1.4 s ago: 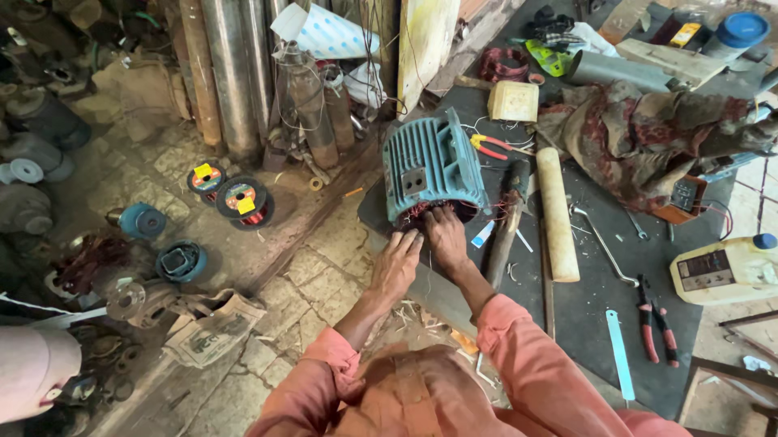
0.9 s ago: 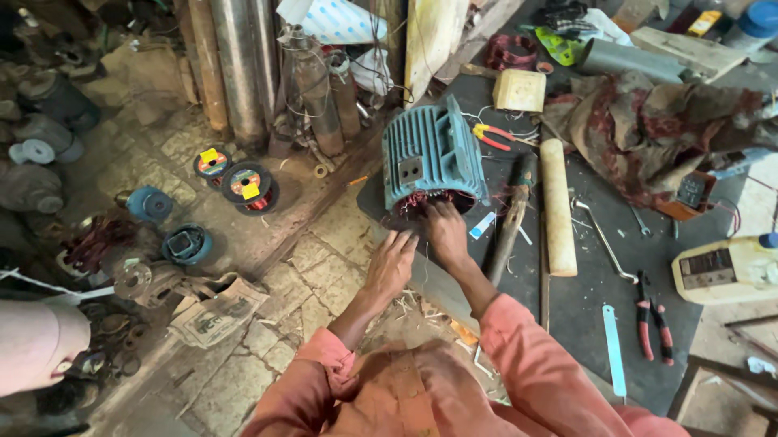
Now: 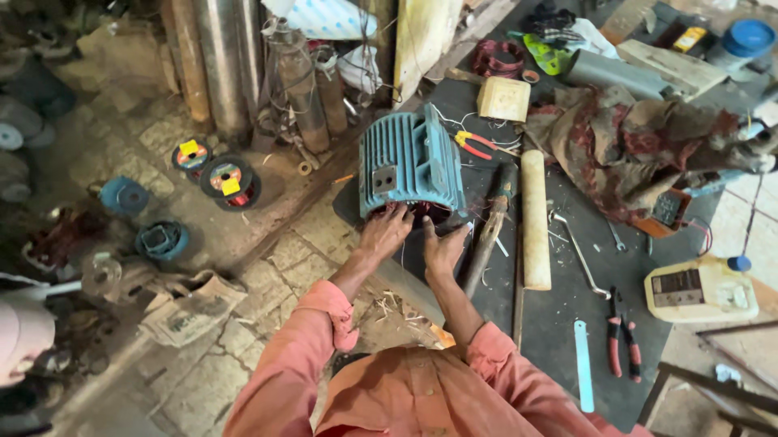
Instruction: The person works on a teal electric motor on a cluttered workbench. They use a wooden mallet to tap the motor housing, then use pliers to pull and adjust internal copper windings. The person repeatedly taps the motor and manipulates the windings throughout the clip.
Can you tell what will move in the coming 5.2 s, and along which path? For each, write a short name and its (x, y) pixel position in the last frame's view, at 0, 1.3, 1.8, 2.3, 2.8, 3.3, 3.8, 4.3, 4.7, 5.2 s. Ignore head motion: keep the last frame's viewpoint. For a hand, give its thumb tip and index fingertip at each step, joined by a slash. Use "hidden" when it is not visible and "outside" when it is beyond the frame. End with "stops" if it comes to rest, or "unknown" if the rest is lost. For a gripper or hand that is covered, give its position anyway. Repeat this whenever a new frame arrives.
right hand: (426, 216)/(466, 217) (416, 216)/(450, 220) (418, 209)/(438, 214) (419, 212)/(442, 219) (406, 212)/(422, 209) (411, 211)/(434, 222) (411, 210)/(442, 216) (411, 211)/(433, 217) (413, 211)/(434, 215) (412, 207)/(428, 212)

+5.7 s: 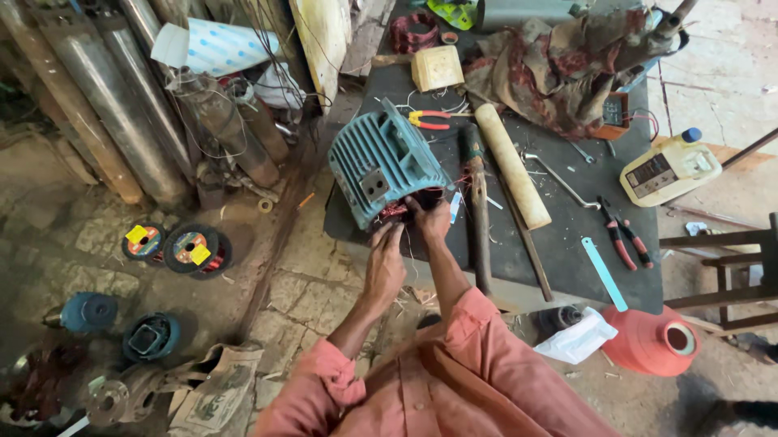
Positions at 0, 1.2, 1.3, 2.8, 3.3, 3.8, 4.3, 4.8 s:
white binding string: (410, 249) (415, 242) (413, 245) hidden hidden hidden hidden (414, 223)
left hand: (391, 255)/(398, 225) (408, 213)/(399, 203) (407, 216)/(400, 208) (405, 212)/(403, 207) (404, 213)/(400, 196) (407, 215)/(406, 203) (428, 249)/(426, 217) (402, 248)/(396, 230)
right hand: (407, 201)/(424, 196) (425, 227)/(422, 215) (421, 227)/(415, 206) (431, 226)/(434, 228) (430, 211)/(428, 229) (427, 207)/(427, 224) (440, 227)/(450, 237) (423, 218)/(428, 226)

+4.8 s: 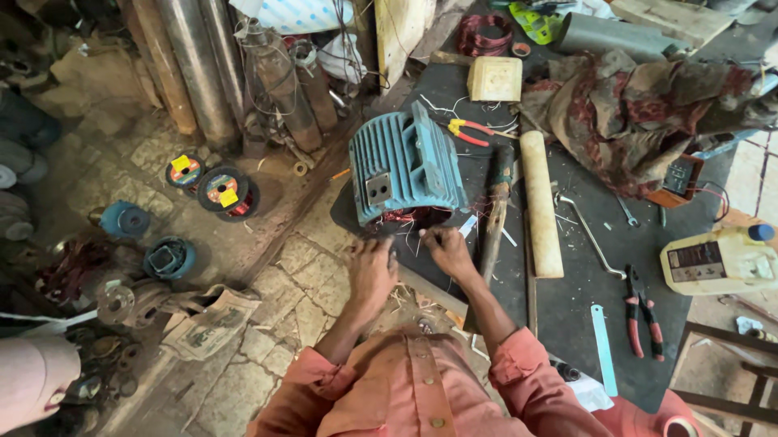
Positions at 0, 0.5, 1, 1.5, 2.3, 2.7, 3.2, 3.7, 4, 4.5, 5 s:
large metal scissors: hidden hidden hidden hidden hidden hidden (479, 156) (479, 156) (473, 136) (479, 115) (553, 179)
white binding string: (412, 235) (420, 237) (411, 233) (419, 228) (449, 228) (449, 227) (443, 235) (451, 244) (431, 237) stops
left hand: (391, 258)/(390, 239) (414, 284)/(413, 266) (395, 239)/(398, 226) (413, 226)/(412, 219) (411, 226)/(405, 225) (410, 226)/(408, 231) (405, 226)/(404, 223) (411, 229)/(411, 227) (419, 243)/(414, 238) (420, 254)/(417, 248) (443, 251)/(464, 254)
right hand: (422, 233)/(427, 242) (430, 238)/(442, 252) (416, 236)/(415, 241) (424, 231)/(424, 232) (471, 234)/(472, 241) (485, 239)/(486, 244) (460, 235)/(465, 244) (539, 184)/(535, 190) (474, 136)/(470, 123) (479, 132)/(487, 125) (544, 190)/(563, 184)

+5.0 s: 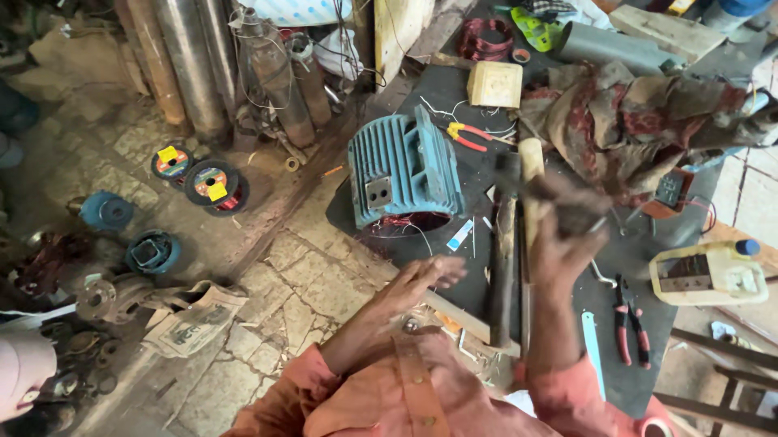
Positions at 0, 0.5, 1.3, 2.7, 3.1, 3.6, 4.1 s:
large metal scissors: (553, 198) (388, 310) (448, 293) (434, 277) (430, 278) stops
white binding string: (424, 238) (424, 238) (430, 264) hidden hidden hidden hidden
left hand: (440, 263)/(459, 265) (369, 248)/(385, 268) (423, 234)/(404, 238) (408, 245)/(407, 232) (405, 232)/(407, 228) stops
right hand: (542, 206)/(561, 200) (409, 329)/(407, 308) (441, 313)/(443, 295) (434, 288)/(431, 306) (439, 287)/(429, 309) (428, 291)/(420, 294) (421, 297)/(418, 300)

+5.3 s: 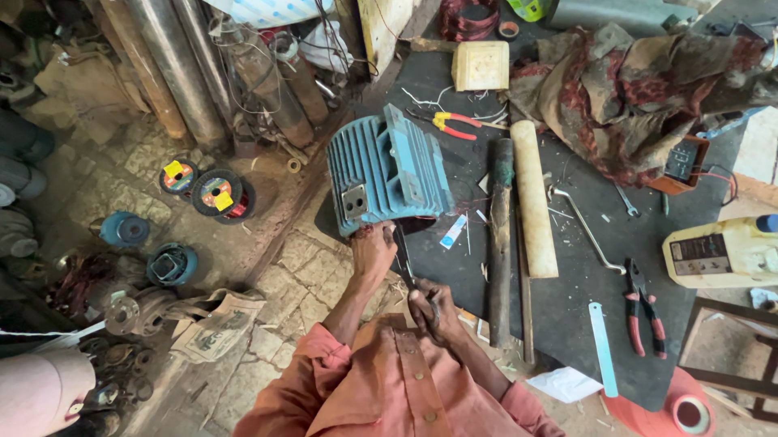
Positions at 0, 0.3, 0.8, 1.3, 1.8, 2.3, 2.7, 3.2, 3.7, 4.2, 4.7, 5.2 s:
large metal scissors: (411, 278) (414, 279) (485, 282) (470, 197) stops
white binding string: hidden hidden hidden (479, 224) (473, 229) (473, 229) (473, 229) (421, 249) (431, 270) (421, 258) (401, 264) (394, 265)
left hand: (390, 231)/(389, 227) (387, 227)/(386, 225) (415, 253)/(417, 252) (473, 244)/(478, 229) (389, 264)/(381, 242) (390, 262)/(386, 243) (413, 249)/(418, 223) (406, 255)/(408, 247) (404, 253)/(410, 255) (395, 253)/(408, 267) (382, 252)/(400, 255) (398, 260)/(403, 255)
right hand: (413, 292)/(410, 300) (415, 304)/(412, 299) (468, 302)/(485, 276) (514, 217)/(511, 202) (431, 252)/(428, 234) (423, 251)/(421, 226) (460, 252)/(466, 246) (425, 259)/(420, 249) (433, 253)/(431, 248) (429, 262)/(421, 256) (404, 268)/(401, 262) (391, 266)/(392, 251)

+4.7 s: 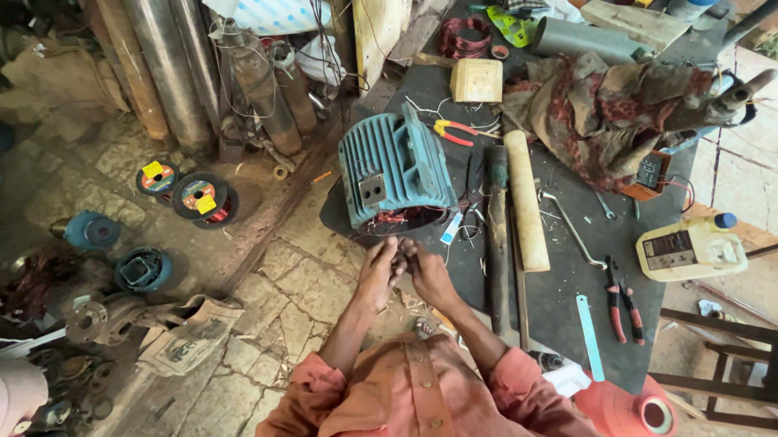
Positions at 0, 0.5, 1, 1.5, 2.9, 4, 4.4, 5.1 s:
teal electric motor: (394, 169) (394, 169) (394, 169) (394, 169) (390, 195) (362, 179) (359, 172) (360, 163)
white binding string: (407, 252) (401, 253) (391, 264) (388, 258) hidden hidden hidden hidden
left hand: (392, 238)/(407, 243) (403, 249)/(408, 245) (374, 265)/(377, 260) (375, 260)/(378, 251) (348, 137)/(360, 151) (335, 124)/(341, 144) (314, 142)/(342, 151) (295, 169)/(332, 171)
right hand: (411, 255)/(408, 250) (405, 248)/(405, 235) (405, 247)/(406, 256) (400, 252)/(399, 255) (370, 240)/(378, 250) (369, 210)/(367, 229) (366, 196)/(388, 216) (359, 153)/(381, 173)

